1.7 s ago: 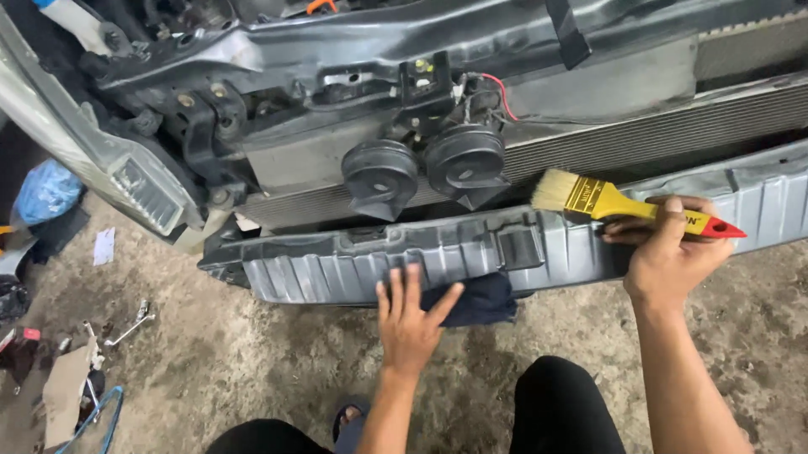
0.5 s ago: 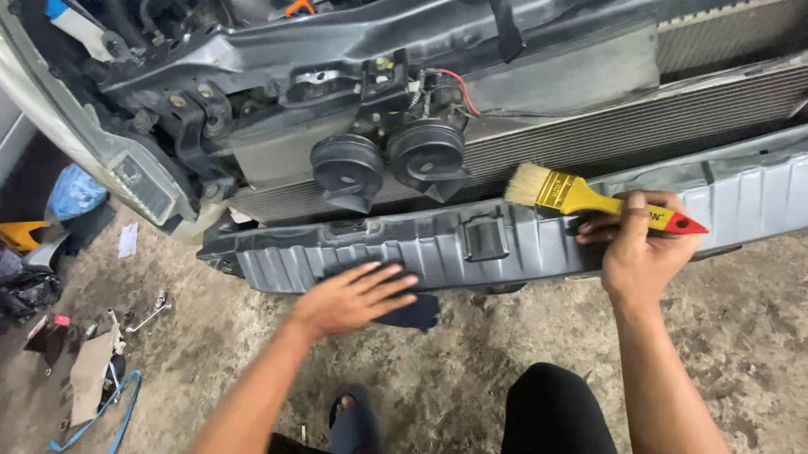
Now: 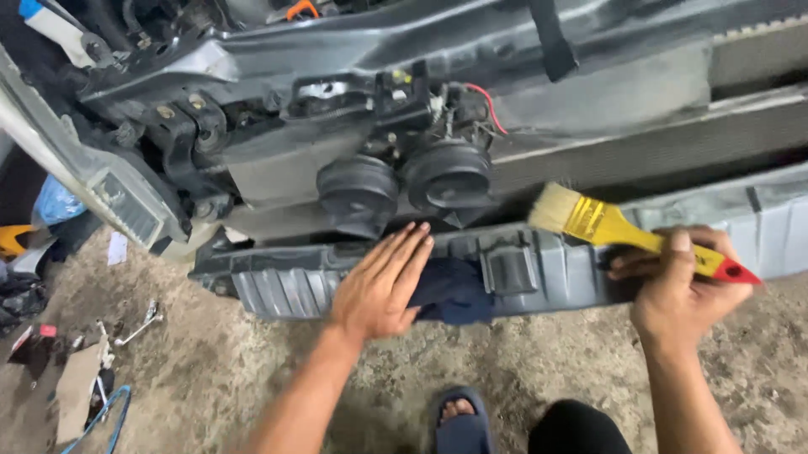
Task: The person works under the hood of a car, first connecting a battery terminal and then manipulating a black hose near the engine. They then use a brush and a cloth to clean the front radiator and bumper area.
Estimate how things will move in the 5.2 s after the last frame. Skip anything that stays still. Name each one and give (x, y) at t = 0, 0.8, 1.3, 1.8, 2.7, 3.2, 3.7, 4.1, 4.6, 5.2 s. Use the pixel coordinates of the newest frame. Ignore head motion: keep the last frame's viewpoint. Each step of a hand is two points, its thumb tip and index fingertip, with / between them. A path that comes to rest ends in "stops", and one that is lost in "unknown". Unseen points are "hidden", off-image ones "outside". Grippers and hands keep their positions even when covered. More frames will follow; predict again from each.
yellow paintbrush with red tip: (625, 230) (628, 228) (639, 222) (648, 228) (598, 210) (634, 196) (678, 224) (758, 209) (786, 161) (807, 160)
dark navy cloth: (439, 290) (453, 269) (467, 270) (452, 269) (458, 273) (459, 274) (461, 271) (469, 278) (612, 295) (632, 231)
left hand: (421, 305)/(431, 240) (443, 279)/(422, 241) (467, 292)/(436, 243) (490, 281)/(420, 266) (484, 281)/(426, 271) (484, 280)/(426, 272) (490, 287)/(428, 272) (497, 294)/(429, 274) (626, 314)/(550, 306) (621, 257)/(632, 197)
right hand: (682, 230)/(675, 239) (676, 227)/(656, 238) (679, 231)/(657, 226) (682, 223)/(668, 227) (611, 215)/(602, 206) (637, 208)/(629, 195) (683, 218)/(693, 223) (782, 188)/(795, 203) outside outside

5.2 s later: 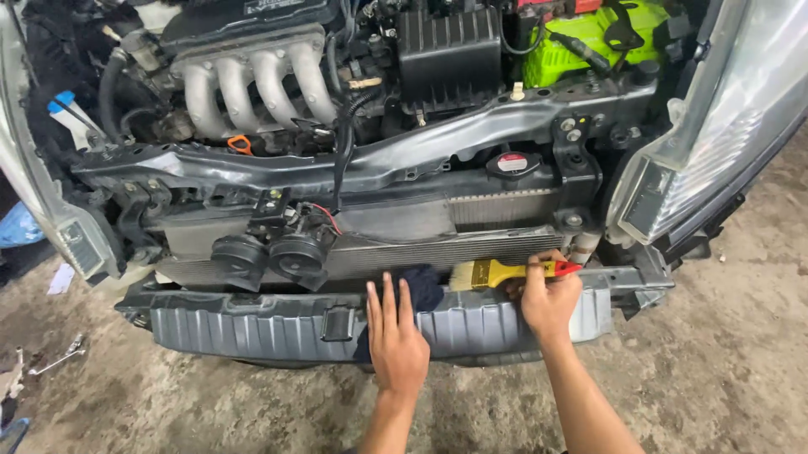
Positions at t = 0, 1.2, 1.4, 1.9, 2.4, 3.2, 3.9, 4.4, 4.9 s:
yellow paintbrush with red tip: (505, 271) (505, 271) (501, 271) (502, 269) (504, 272) (473, 299) (516, 289) (496, 278) (496, 291)
dark navy cloth: (407, 303) (433, 317) (398, 331) (400, 334) (396, 320) (394, 328) (393, 337) stops
left hand: (402, 320)/(404, 280) (431, 337)/(434, 305) (396, 354)/(393, 322) (396, 359)/(391, 326) (384, 341)/(399, 300) (388, 353)/(398, 313) (392, 353)/(393, 313) stops
right hand: (535, 255)/(527, 264) (533, 258)/(528, 267) (531, 258)/(527, 266) (533, 260)/(528, 266) (534, 259)/(530, 267) (481, 289)/(493, 288) (522, 276)/(526, 281) (503, 265)/(517, 292) (512, 279)/(511, 293)

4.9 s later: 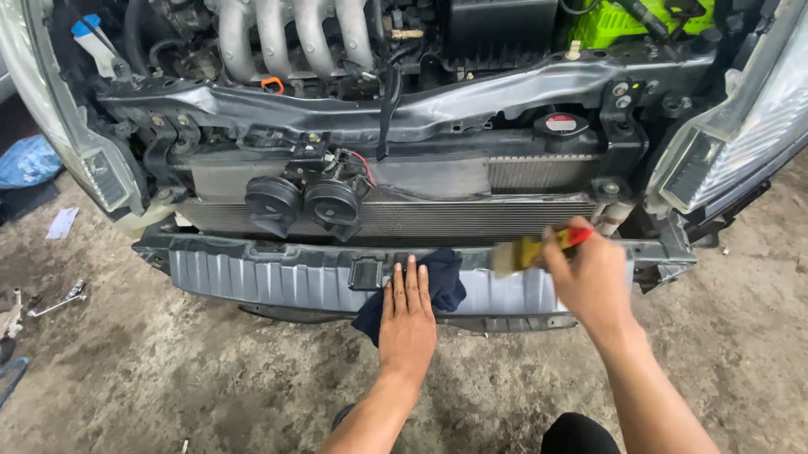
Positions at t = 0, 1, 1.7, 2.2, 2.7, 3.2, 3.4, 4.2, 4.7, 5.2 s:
yellow paintbrush with red tip: (534, 250) (552, 250) (556, 247) (563, 236) (589, 266) (598, 274) stops
dark navy cloth: (417, 290) (418, 290) (415, 291) (418, 289) (480, 260) (513, 260) (516, 261) (470, 267) (471, 271) (474, 279)
left hand: (421, 307)/(422, 268) (420, 307)/(420, 267) (425, 310)/(419, 266) (429, 305)/(422, 266) (511, 270)/(512, 234) (530, 271)/(552, 244) (533, 271)/(553, 248) (479, 274)/(492, 252) (487, 281)/(491, 254) (482, 287)/(496, 257)
right hand: (552, 239)/(548, 253) (560, 233)/(570, 255) (562, 233)/(566, 245) (587, 215)/(587, 231) (622, 243)/(622, 250) (622, 251)/(615, 257) (620, 253)/(617, 259) (623, 254)/(617, 260) (618, 254)/(614, 257) (616, 251)/(614, 256)

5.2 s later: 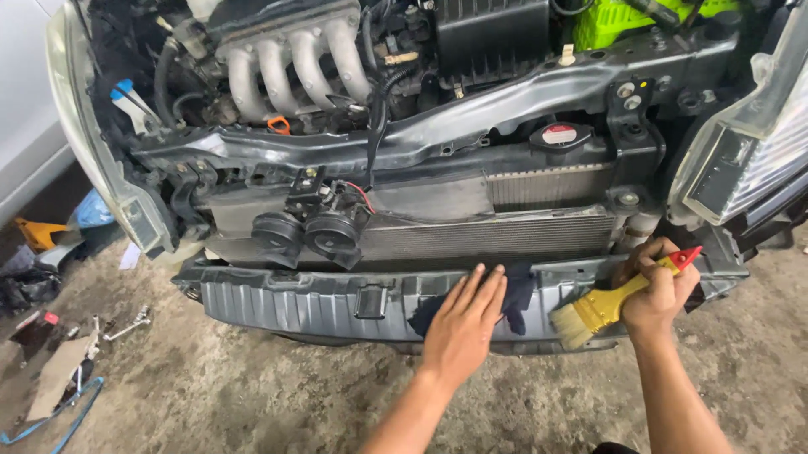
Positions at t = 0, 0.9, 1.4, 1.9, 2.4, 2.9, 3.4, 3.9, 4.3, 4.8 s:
yellow paintbrush with red tip: (617, 299) (598, 269) (584, 264) (570, 269) (565, 278) (556, 278) (545, 278) (547, 282) stops
dark navy cloth: (480, 303) (452, 321) stops
left hand: (489, 311)/(502, 279) (449, 338)/(463, 298) (454, 335)/(465, 298) (463, 336)/(465, 300) stops
right hand: (641, 266)/(639, 272) (622, 235)/(632, 275) (598, 231)/(604, 269) (576, 249)/(587, 264) (560, 273)/(581, 276) (555, 276)/(571, 279) (548, 264)/(566, 281) (548, 265)/(566, 284) (547, 263)/(567, 282) (546, 261)/(568, 291)

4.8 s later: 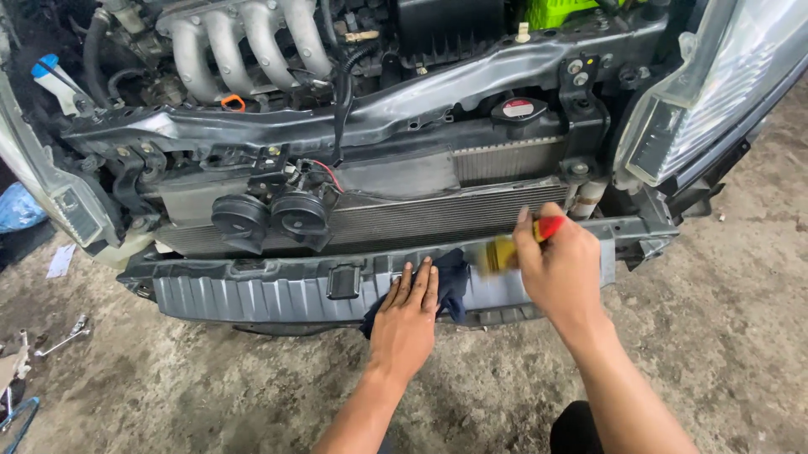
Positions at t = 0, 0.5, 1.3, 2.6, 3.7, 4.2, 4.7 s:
yellow paintbrush with red tip: (513, 247) (551, 249) (555, 271) (675, 277) (586, 294) (571, 285) (573, 278)
dark navy cloth: (422, 290) (424, 294) (459, 271) (539, 253) (480, 255) stops
left hand: (436, 306)/(435, 270) (436, 307)/(434, 269) (478, 283)/(480, 251) (565, 272)/(582, 232) (490, 263)/(494, 220) stops
right hand: (513, 224)/(534, 250) (584, 197)/(580, 224) (565, 233)/(562, 248) (765, 268)/(726, 285) (612, 292)/(601, 302) (584, 283)/(587, 300) (583, 277)/(583, 294)

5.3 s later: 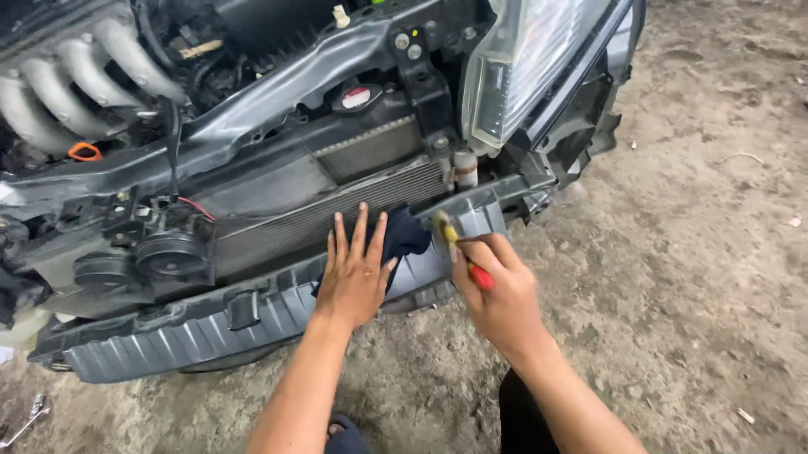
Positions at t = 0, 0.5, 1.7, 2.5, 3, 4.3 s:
yellow paintbrush with red tip: (458, 247) (472, 252) (506, 193) (458, 216) (448, 202) (559, 194)
dark navy cloth: (381, 246) (383, 245) (387, 243) (360, 247) (359, 249) (460, 213)
left hand: (394, 259)/(385, 213) (396, 260)/(385, 213) (396, 255)/(387, 213) (350, 266)/(344, 224) (355, 265)/(347, 227) (464, 228)/(474, 188)
right hand: (455, 253)/(459, 260) (474, 251)/(479, 257) (516, 184)/(505, 202) (477, 205)/(473, 223) (450, 222)/(443, 214) (576, 188)/(570, 192)

